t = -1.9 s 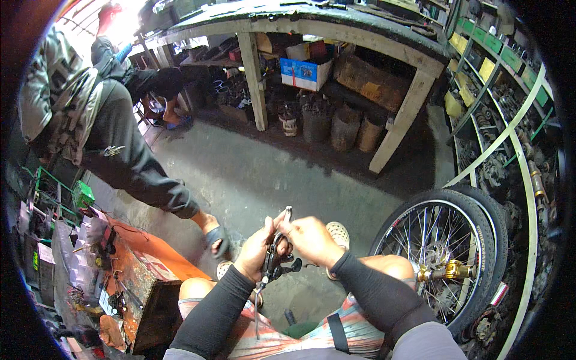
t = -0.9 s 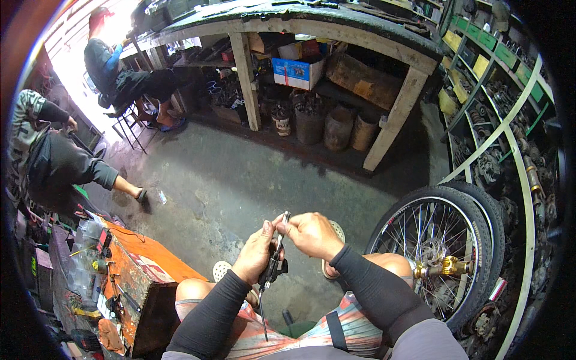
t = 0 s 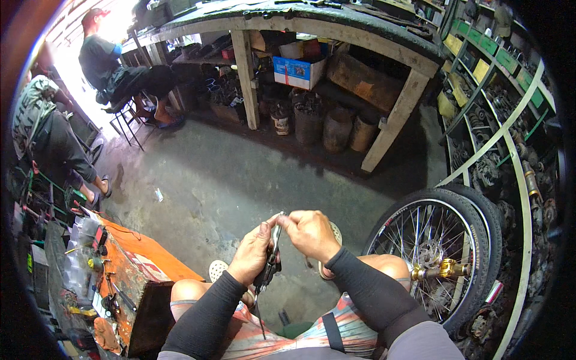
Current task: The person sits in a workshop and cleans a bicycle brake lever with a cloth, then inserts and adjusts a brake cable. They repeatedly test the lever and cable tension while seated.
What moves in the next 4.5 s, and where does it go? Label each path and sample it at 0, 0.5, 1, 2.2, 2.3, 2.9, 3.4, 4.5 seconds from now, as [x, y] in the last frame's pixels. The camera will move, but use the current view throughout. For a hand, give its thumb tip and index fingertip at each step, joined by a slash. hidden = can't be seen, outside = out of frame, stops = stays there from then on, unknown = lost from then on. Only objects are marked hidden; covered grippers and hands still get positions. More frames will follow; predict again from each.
black and silver bicycle brake lever with cable: [271, 256] [274, 256] [273, 257] [275, 262] [275, 264] [279, 245] [255, 243] [250, 240]
small brownish strip of cloth: [282, 222] [288, 222] [284, 232] [285, 225] [286, 225] [278, 227] [276, 216] [276, 233]
left hand: [266, 222]/[280, 219] [272, 223]/[284, 217] [271, 223]/[283, 218] [284, 240]/[289, 223] [289, 245]/[290, 223] [292, 265]/[266, 210] [257, 254]/[253, 236] [239, 236]/[249, 228]
right hand: [277, 223]/[285, 232] [284, 224]/[293, 236] [283, 227]/[289, 236] [281, 225]/[286, 231] [282, 224]/[288, 230] [272, 228]/[270, 232] [275, 209]/[271, 215] [262, 241]/[265, 230]

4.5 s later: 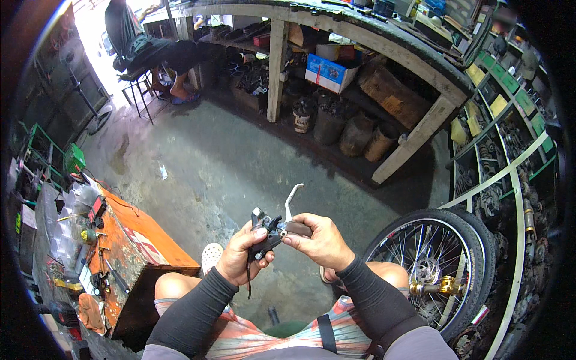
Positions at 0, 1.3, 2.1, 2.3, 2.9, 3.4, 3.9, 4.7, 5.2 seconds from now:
black and silver bicycle brake lever with cable: [271, 233] [271, 230] [284, 241] [286, 245] [268, 236] stops
small brownish strip of cloth: [298, 229] [308, 210] [303, 222] [305, 218] [297, 206] [296, 209] [293, 211] [283, 224] [283, 230]
left hand: [261, 228]/[270, 221] [278, 241]/[261, 210] [278, 255]/[275, 222] [285, 254]/[277, 225] [267, 239]/[263, 224] stops
right hand: [283, 236]/[286, 225] [307, 208]/[309, 216] [301, 216]/[306, 226] [307, 210]/[311, 218] [298, 202]/[299, 215] [296, 205]/[298, 221] [295, 205]/[296, 220] [281, 219]/[288, 229] [284, 223]/[290, 236]

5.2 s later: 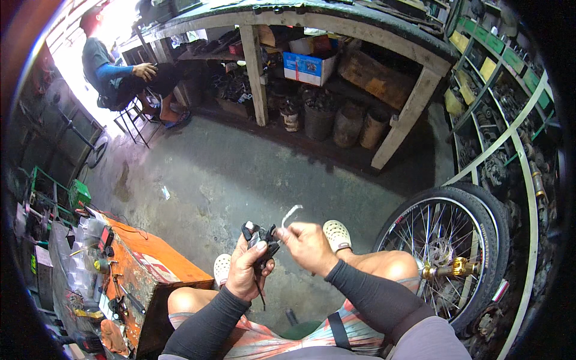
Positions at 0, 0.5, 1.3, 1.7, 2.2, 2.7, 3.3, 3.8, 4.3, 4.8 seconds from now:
black and silver bicycle brake lever with cable: [265, 242] [265, 241] [269, 243] [264, 234] [264, 243] [284, 246] [275, 249] [280, 253] [276, 252] [280, 249]
small brownish strip of cloth: [280, 233] [279, 234] [285, 224] [304, 208] [282, 223] [298, 206] [293, 226] [286, 234] stops
left hand: [262, 243]/[260, 231] [261, 242]/[264, 230] [262, 245]/[263, 238] [263, 238]/[262, 224] [264, 248]/[258, 230] [272, 244]/[283, 239] [283, 256]/[278, 232] [283, 260]/[278, 233] stops
right hand: [279, 227]/[289, 239] [281, 230]/[289, 240] [282, 219]/[287, 235] [305, 204]/[304, 223] [281, 218]/[290, 233] [297, 201]/[293, 210] [291, 225]/[291, 226] [282, 230]/[286, 233] stops

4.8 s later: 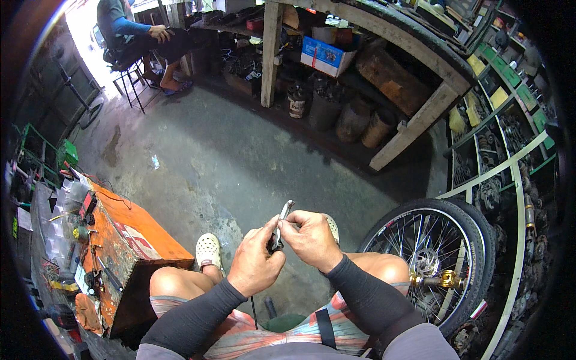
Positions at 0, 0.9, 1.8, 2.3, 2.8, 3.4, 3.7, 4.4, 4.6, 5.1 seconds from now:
black and silver bicycle brake lever with cable: [276, 238] [274, 237] [267, 241] [272, 243] [271, 243] [270, 245] [268, 243] [262, 262] stops
small brownish strip of cloth: [283, 223] [281, 222] [267, 243] [284, 220] [286, 213] [306, 187] [305, 190] [279, 223] [278, 230] [281, 224]
left hand: [277, 250]/[276, 216] [278, 247]/[278, 216] [277, 251]/[278, 216] [278, 249]/[276, 224] [278, 249]/[276, 224] [275, 250]/[276, 226] [274, 248]/[275, 225] [266, 247]/[281, 229] stops
right hand: [281, 221]/[283, 225] [278, 221]/[278, 232] [268, 239]/[270, 243] [282, 217]/[288, 227] [284, 212]/[291, 223] [307, 183]/[311, 200] [305, 185]/[307, 198] [279, 217]/[286, 229] [276, 225]/[284, 237] [280, 220]/[287, 232]

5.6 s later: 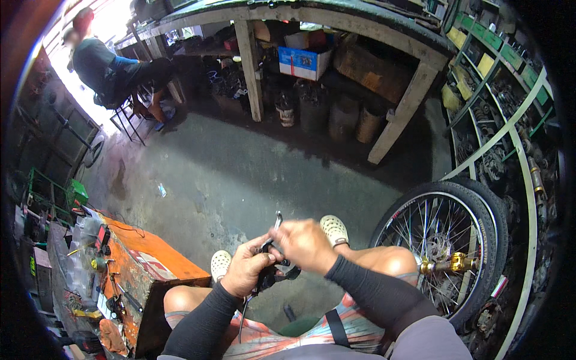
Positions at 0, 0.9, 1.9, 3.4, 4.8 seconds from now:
black and silver bicycle brake lever with cable: [267, 265] [244, 250] [268, 231] [282, 234] [252, 220]
small brownish strip of cloth: [275, 234] [295, 200] [295, 259] [317, 261] [295, 197]
left hand: [271, 257]/[280, 235] [210, 221]/[251, 216] [252, 231]/[253, 219] [269, 255]/[262, 223] [244, 219]/[249, 216]
right hand: [271, 231]/[280, 240] [293, 197]/[302, 210] [283, 211]/[282, 214] [287, 220]/[278, 229] [294, 195]/[291, 206]

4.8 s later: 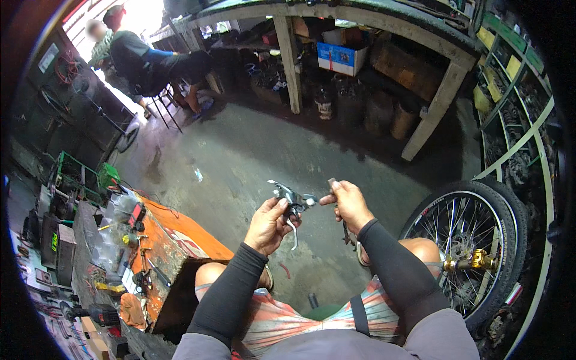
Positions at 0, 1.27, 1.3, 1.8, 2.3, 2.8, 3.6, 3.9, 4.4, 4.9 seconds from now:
black and silver bicycle brake lever with cable: [292, 202] [295, 214] [293, 214] [293, 212] [299, 215] [305, 217] [304, 215] [299, 212] [292, 212] [287, 213]
small brownish strip of cloth: [333, 184] [309, 201] [308, 202] [310, 201] [338, 176] [315, 203] [315, 197] [315, 202] [314, 196] [322, 190]
left hand: [284, 201]/[289, 199] [294, 206]/[300, 204] [293, 207]/[299, 204] [295, 209]/[285, 198] [309, 226]/[294, 206] [312, 227]/[303, 208] [310, 226]/[299, 206] [307, 223]/[292, 201] [291, 216]/[285, 197] [278, 206]/[278, 195]
right hand: [332, 182]/[328, 192] [310, 200]/[314, 206] [310, 200]/[314, 207] [313, 195]/[319, 204] [332, 177]/[342, 188] [315, 201]/[329, 206] [322, 191]/[334, 198] [321, 192]/[330, 198] [314, 192]/[321, 207] [324, 187]/[325, 198]

